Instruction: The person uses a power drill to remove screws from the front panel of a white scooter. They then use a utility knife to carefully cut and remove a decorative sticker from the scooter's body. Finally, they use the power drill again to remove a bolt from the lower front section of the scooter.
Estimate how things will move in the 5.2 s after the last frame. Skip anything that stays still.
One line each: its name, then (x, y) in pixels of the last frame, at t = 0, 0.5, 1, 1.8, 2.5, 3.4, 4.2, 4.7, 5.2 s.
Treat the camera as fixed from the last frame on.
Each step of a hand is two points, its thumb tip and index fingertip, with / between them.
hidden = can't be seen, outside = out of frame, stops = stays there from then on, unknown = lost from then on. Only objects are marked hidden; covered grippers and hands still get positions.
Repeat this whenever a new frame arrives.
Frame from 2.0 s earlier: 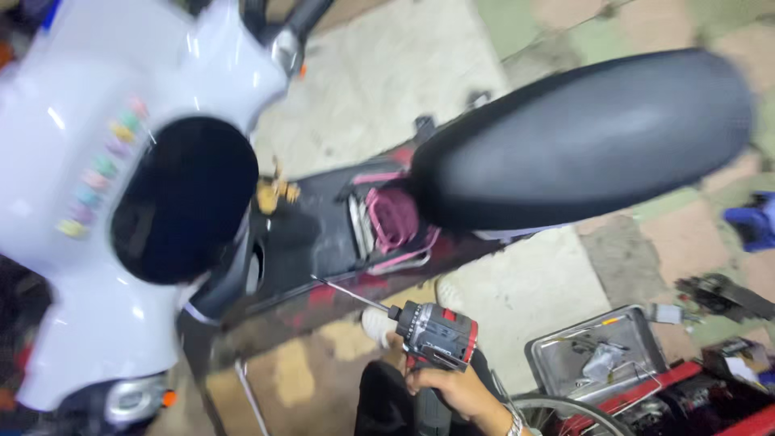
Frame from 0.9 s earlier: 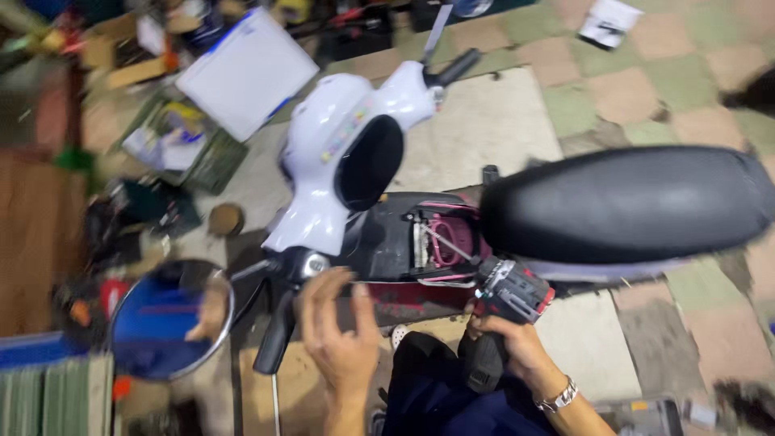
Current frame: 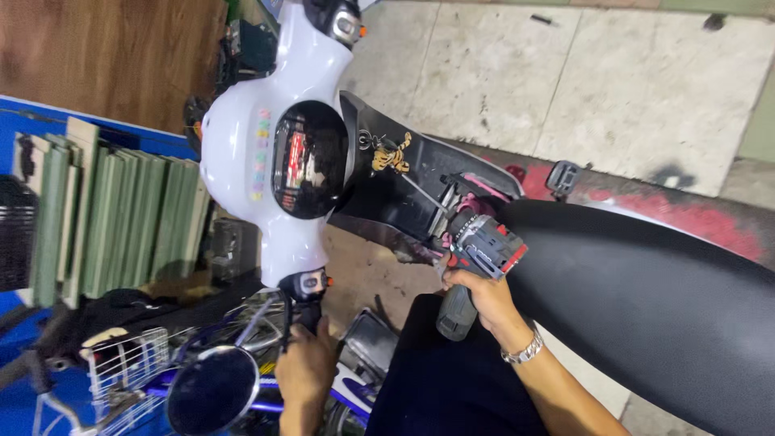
black and red cordless drill: (484, 247) (439, 208) (416, 177) (404, 180) (418, 167) (446, 200) (478, 218) (506, 222) (443, 199)
white scooter handlebar with black display: (285, 157) (290, 162) (310, 117) stops
left hand: (323, 322)/(300, 338) (383, 331)/(358, 339) (400, 155)/(393, 148) (378, 152)/(393, 146) (393, 151)/(394, 150) (381, 149)/(382, 143) (346, 108)/(343, 108) (341, 106)/(332, 94) (341, 99)/(336, 92)
right hand: (449, 276)/(446, 262) (414, 230)/(414, 220) (393, 208)/(391, 199) (409, 195)/(407, 169) (395, 199)/(393, 197) (421, 227)/(415, 217) (448, 243)/(444, 233) (474, 247)/(471, 237) (421, 227)/(418, 217)

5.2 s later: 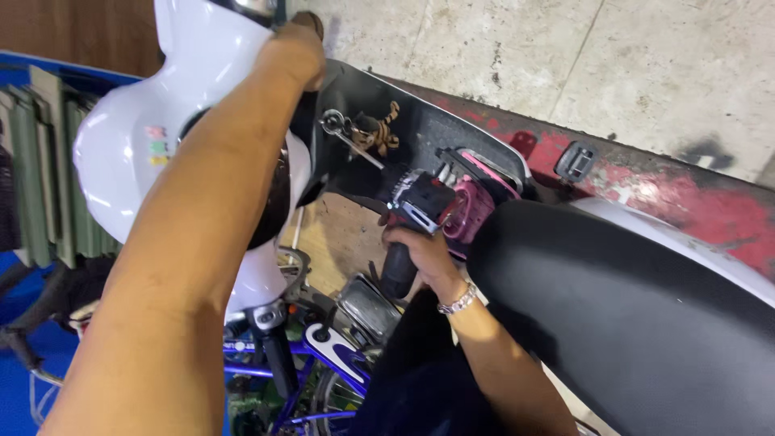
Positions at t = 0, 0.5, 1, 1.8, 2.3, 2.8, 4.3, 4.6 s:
black and red cordless drill: (418, 203) (386, 176) (376, 176) (498, 161) (485, 146) (442, 124) stops
left hand: (305, 63)/(299, 53) (295, 79)/(294, 68) (288, 82)/(289, 70) (379, 95)/(383, 93) (418, 186)/(414, 188) (401, 128)/(406, 129) (386, 94)/(391, 93) (387, 96)/(391, 94)
right hand: (389, 237)/(387, 224) (356, 207)/(356, 195) (356, 203)/(357, 191) (476, 210)/(471, 200) (510, 154)/(496, 117) (461, 117)/(443, 100) (448, 122)/(436, 101) (452, 119)/(436, 98)

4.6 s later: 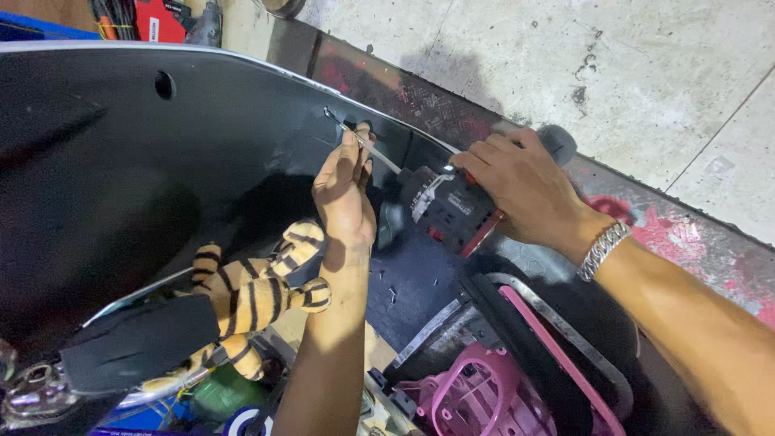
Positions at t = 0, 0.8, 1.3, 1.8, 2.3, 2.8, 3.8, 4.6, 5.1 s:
black and red cordless drill: (453, 211) (431, 228) (445, 223) (445, 232) (435, 231) (437, 234) (571, 290) (369, 258) (360, 257)
left hand: (347, 139)/(362, 131) (343, 141)/(359, 133) (348, 142)/(363, 134) (352, 148)/(365, 141) (347, 145)/(362, 137) (348, 146)/(363, 137) (400, 235)/(396, 235) (341, 323)/(359, 241) (335, 313)/(357, 247)
right hand: (485, 208)/(456, 162) (468, 224)/(446, 187) (469, 243)/(448, 180) (471, 230)/(452, 186) (458, 233)/(445, 191) (464, 238)/(447, 193) (595, 277)/(554, 221) (369, 278)/(360, 210) (352, 285)/(349, 208)

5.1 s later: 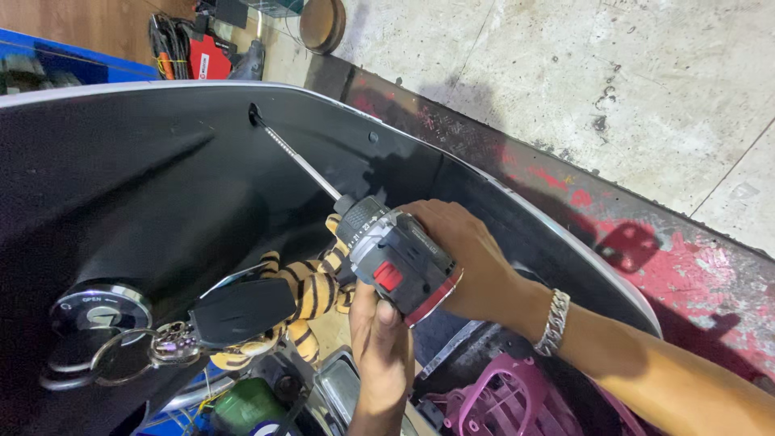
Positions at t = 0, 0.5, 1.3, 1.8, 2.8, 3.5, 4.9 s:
black and red cordless drill: (402, 260) (379, 283) (382, 263) (389, 272) (554, 358) (470, 368) hidden
left hand: (382, 307)/(396, 254) (351, 324)/(372, 277) (352, 299)/(386, 255) (364, 307)/(387, 259) (386, 264)/(398, 257) (408, 332)/(422, 326) outside
right hand: (394, 285)/(394, 217) (374, 304)/(380, 236) (385, 295)/(379, 241) (394, 295)/(398, 239) (566, 349)/(534, 292) (529, 335)/(475, 302) outside

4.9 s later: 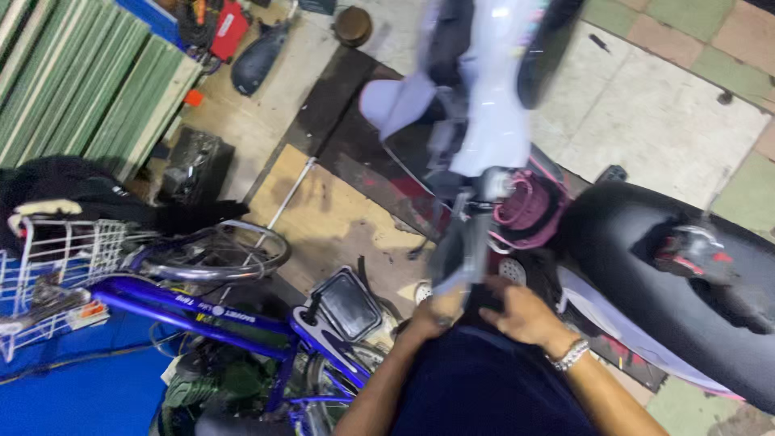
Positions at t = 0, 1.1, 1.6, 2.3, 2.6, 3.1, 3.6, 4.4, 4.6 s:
white scooter handlebar with black display: (503, 55) (497, 121) (497, 121) (497, 121) (497, 121) (497, 121) (497, 121) (497, 121) hidden
left hand: (463, 309)/(455, 304) (392, 95)/(400, 102) (395, 110)/(410, 108) (383, 118)/(406, 106) (384, 114)/(408, 111) (383, 114)/(411, 104) (357, 116)/(362, 125) (350, 354)/(348, 359) (371, 433)/outside
right hand: (488, 312)/(494, 284) (343, 152)/(356, 150) (327, 112)/(338, 113) (290, 72)/(303, 82) (285, 69)/(296, 78) (283, 66)/(295, 75) (310, 76)/(322, 83) (337, 347)/(347, 355) (350, 430)/outside

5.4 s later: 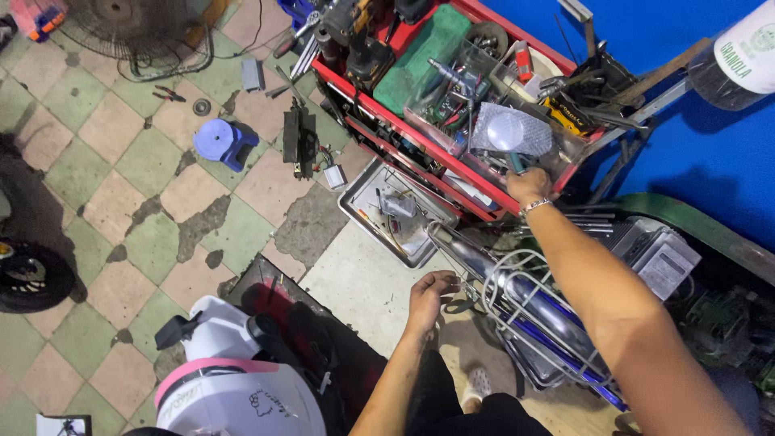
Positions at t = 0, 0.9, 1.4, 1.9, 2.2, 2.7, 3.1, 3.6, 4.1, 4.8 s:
teal and red utility knife: (516, 163) (552, 344) (577, 371) (589, 387) (578, 377) (521, 266) (700, 1) (469, 280) (375, 297) (339, 197)
left hand: (444, 282)/(453, 276) (565, 355)/(552, 332) (603, 398)/(586, 367) (625, 424)/(619, 381) (602, 399)/(593, 370) (566, 260)/(555, 265) (730, 22)/(718, 31) (472, 264)/(470, 258) (373, 289)/(382, 284) (324, 211)/(337, 211)
right hand: (509, 172)/(522, 176) (570, 381)/(557, 347) (599, 394)/(586, 368) (602, 413)/(576, 383) (595, 405)/(576, 364) (508, 301)/(511, 280) (555, 299)/(559, 285) (471, 321)/(467, 325) (378, 327)/(373, 328) (342, 250)/(352, 235)

